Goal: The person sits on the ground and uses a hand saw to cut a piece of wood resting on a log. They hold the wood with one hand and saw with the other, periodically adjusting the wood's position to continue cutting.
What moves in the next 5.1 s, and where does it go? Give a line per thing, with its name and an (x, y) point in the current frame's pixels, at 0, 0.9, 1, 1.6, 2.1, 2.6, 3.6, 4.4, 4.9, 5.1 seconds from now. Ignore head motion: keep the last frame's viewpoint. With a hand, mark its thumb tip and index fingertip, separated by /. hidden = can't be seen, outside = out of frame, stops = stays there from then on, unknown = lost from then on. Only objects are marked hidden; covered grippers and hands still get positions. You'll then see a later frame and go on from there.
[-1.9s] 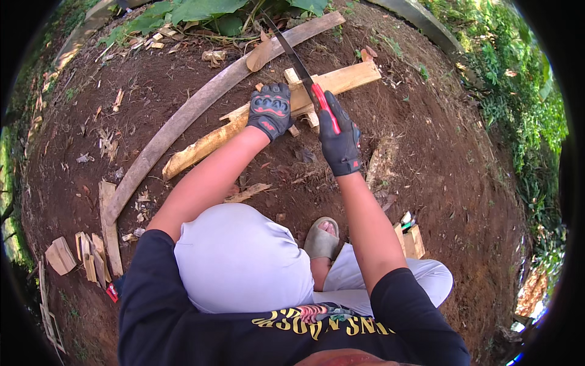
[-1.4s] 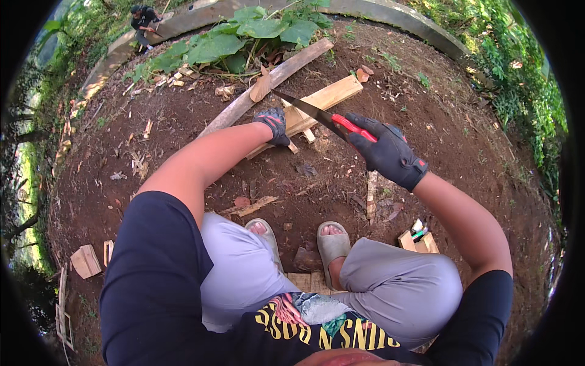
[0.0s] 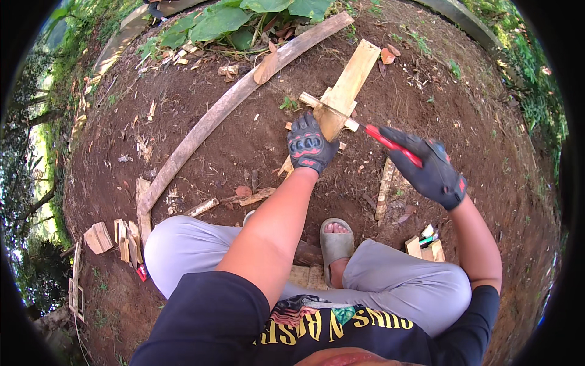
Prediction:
red-handled pruning saw with black blade: (355, 123) (350, 121) (331, 105) (331, 106) (345, 120) (337, 116) (373, 146) (321, 100) (380, 122) (377, 129)
long pale wooden plank: (320, 133) (323, 133) (323, 133) (324, 133) (322, 133) (317, 134) (327, 137) (330, 139) stops
left hand: (335, 141)/(309, 114) (334, 145)/(306, 116) (335, 146)/(307, 117) (335, 144)/(308, 116) (333, 145)/(307, 118) (331, 144)/(305, 117) (340, 146)/(315, 118) stops
right hand: (395, 156)/(385, 131) (381, 158)/(371, 135) (368, 146)/(358, 123) (372, 152)/(364, 129) (385, 159)/(377, 137) (378, 162)/(371, 141) (422, 200)/(416, 177) (367, 127)/(358, 111) (438, 150)/(431, 131) (432, 162)/(427, 142)

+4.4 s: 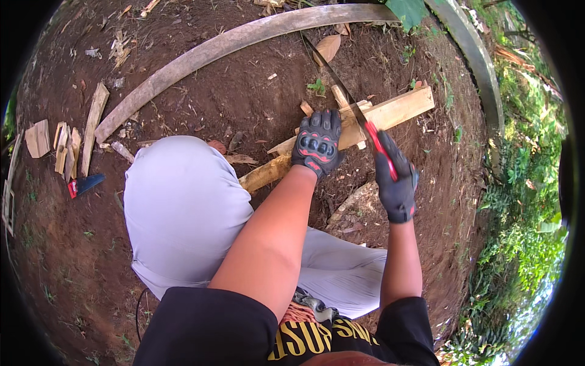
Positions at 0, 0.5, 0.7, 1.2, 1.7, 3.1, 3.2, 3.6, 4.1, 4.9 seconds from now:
red-handled pruning saw with black blade: (355, 108) (390, 161) (384, 164) (422, 165) (442, 264) (430, 227) (405, 185) (370, 125) (364, 189) (352, 156)
long pale wooden plank: (329, 137) (327, 140) (325, 139) (319, 135) (319, 121) (321, 124) (319, 120) stops
left hand: (339, 151)/(332, 112) (340, 152)/(331, 112) (338, 151)/(330, 110) (336, 145)/(330, 105) (336, 130)/(327, 109) (340, 129)/(334, 106) (339, 129)/(333, 108) (341, 125)/(332, 109) (337, 125)/(326, 110) (336, 126)/(327, 112)
right hand: (381, 164)/(382, 144) (423, 219)/(426, 199) (412, 224)/(417, 204) (435, 254)/(448, 228) (431, 320)/(456, 294) (429, 278)/(449, 254) (404, 239)/(422, 216) (368, 173)/(382, 153) (362, 235)/(373, 220) (356, 209)/(365, 194)

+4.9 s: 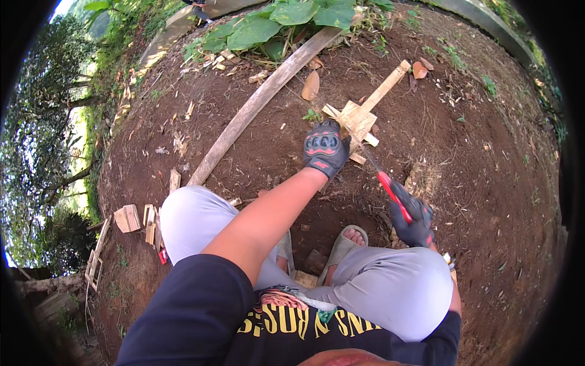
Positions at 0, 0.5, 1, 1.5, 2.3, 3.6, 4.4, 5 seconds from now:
red-handled pruning saw with black blade: (364, 154) (388, 181) (386, 172) (336, 112) (335, 114) (347, 149) (353, 126) (343, 118)
left hand: (349, 139)/(338, 131) (348, 139)/(336, 131) (348, 137)/(334, 127) (350, 139)/(340, 130) (348, 137)/(341, 130) (363, 149)/(331, 107) (364, 149)/(340, 117) (363, 149)/(338, 119)
right hand: (395, 206)/(395, 185) (408, 232)/(410, 213) (404, 215)/(406, 195) (366, 153)/(362, 131) (359, 151)/(356, 130) (388, 211)/(409, 167) (376, 157)/(387, 121) (363, 140)/(373, 108)

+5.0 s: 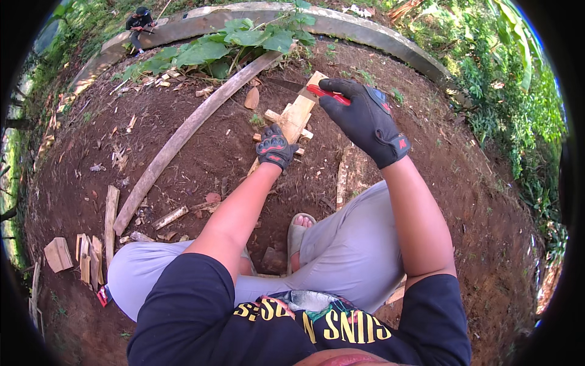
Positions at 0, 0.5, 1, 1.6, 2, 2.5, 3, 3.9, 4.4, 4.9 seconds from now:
red-handled pruning saw with black blade: (307, 91) (305, 90) (311, 94) (312, 95) (309, 97) (306, 95) (327, 128) (341, 162) (290, 123) (329, 155)
right hand: (324, 99)/(324, 86) (323, 98)/(321, 83) (328, 101)/(328, 86) (329, 103)/(326, 86) (326, 105)/(324, 88) (331, 103)/(327, 87) (365, 153)/(363, 137) (385, 203)/(382, 188) (322, 155)/(317, 139) (356, 181)/(353, 165)

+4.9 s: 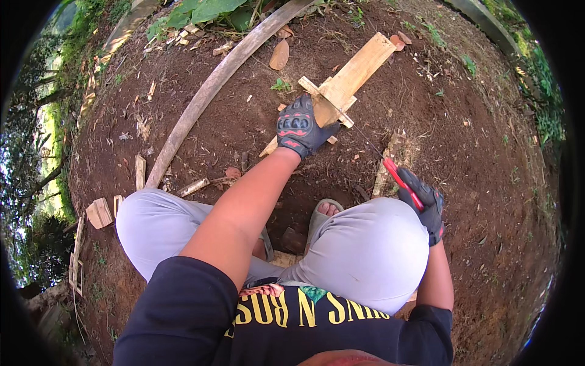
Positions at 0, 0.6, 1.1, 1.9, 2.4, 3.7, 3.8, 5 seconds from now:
red-handled pruning saw with black blade: (368, 145) (377, 133) (302, 119) (241, 135) (206, 112) (235, 139) (234, 140) (232, 136)
long pale wooden plank: (311, 119) (313, 126) (315, 118) (216, 131) (213, 132) stops
left hand: (335, 127)/(308, 104) (341, 130)/(311, 101) (338, 125)/(318, 99) (236, 132)/(213, 106) (233, 123)/(214, 104) (230, 131)/(214, 114) stops
right hand: (395, 188)/(396, 166) (424, 194)/(421, 163) (338, 170)/(340, 132) (279, 201)/(289, 162) (232, 140)/(234, 116) (258, 176)/(258, 153) (260, 181)/(260, 158) (261, 180)/(261, 153)

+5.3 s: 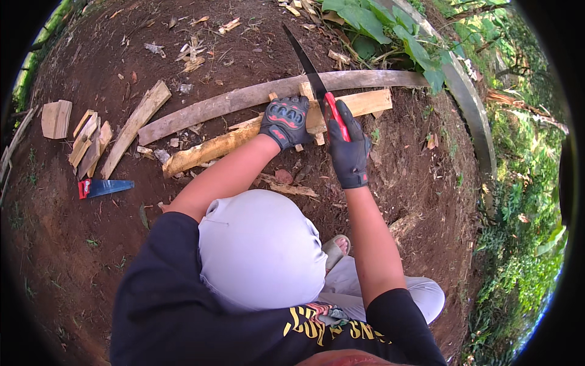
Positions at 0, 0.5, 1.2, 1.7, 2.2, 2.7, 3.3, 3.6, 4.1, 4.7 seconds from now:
red-handled pruning saw with black blade: (317, 84) (319, 89) (311, 75) (326, 117) (334, 143) (340, 160) (315, 85) (314, 85) (342, 156) (324, 92)
left hand: (310, 135)/(301, 105) (310, 135)/(300, 103) (311, 134)/(300, 105) (307, 136)/(298, 107) (307, 136)/(298, 108) (309, 135)/(299, 106) (308, 130)/(299, 105) (310, 132)/(299, 106) (311, 134)/(303, 106) (321, 132)/(304, 103)
right hand: (331, 122)/(339, 105) (332, 130)/(339, 110) (318, 109)/(326, 89) (340, 165)/(346, 143) (347, 196)/(356, 174) (354, 213)/(362, 191) (320, 128)/(345, 96) (325, 112)/(338, 93) (350, 209)/(362, 188) (332, 130)/(342, 112)

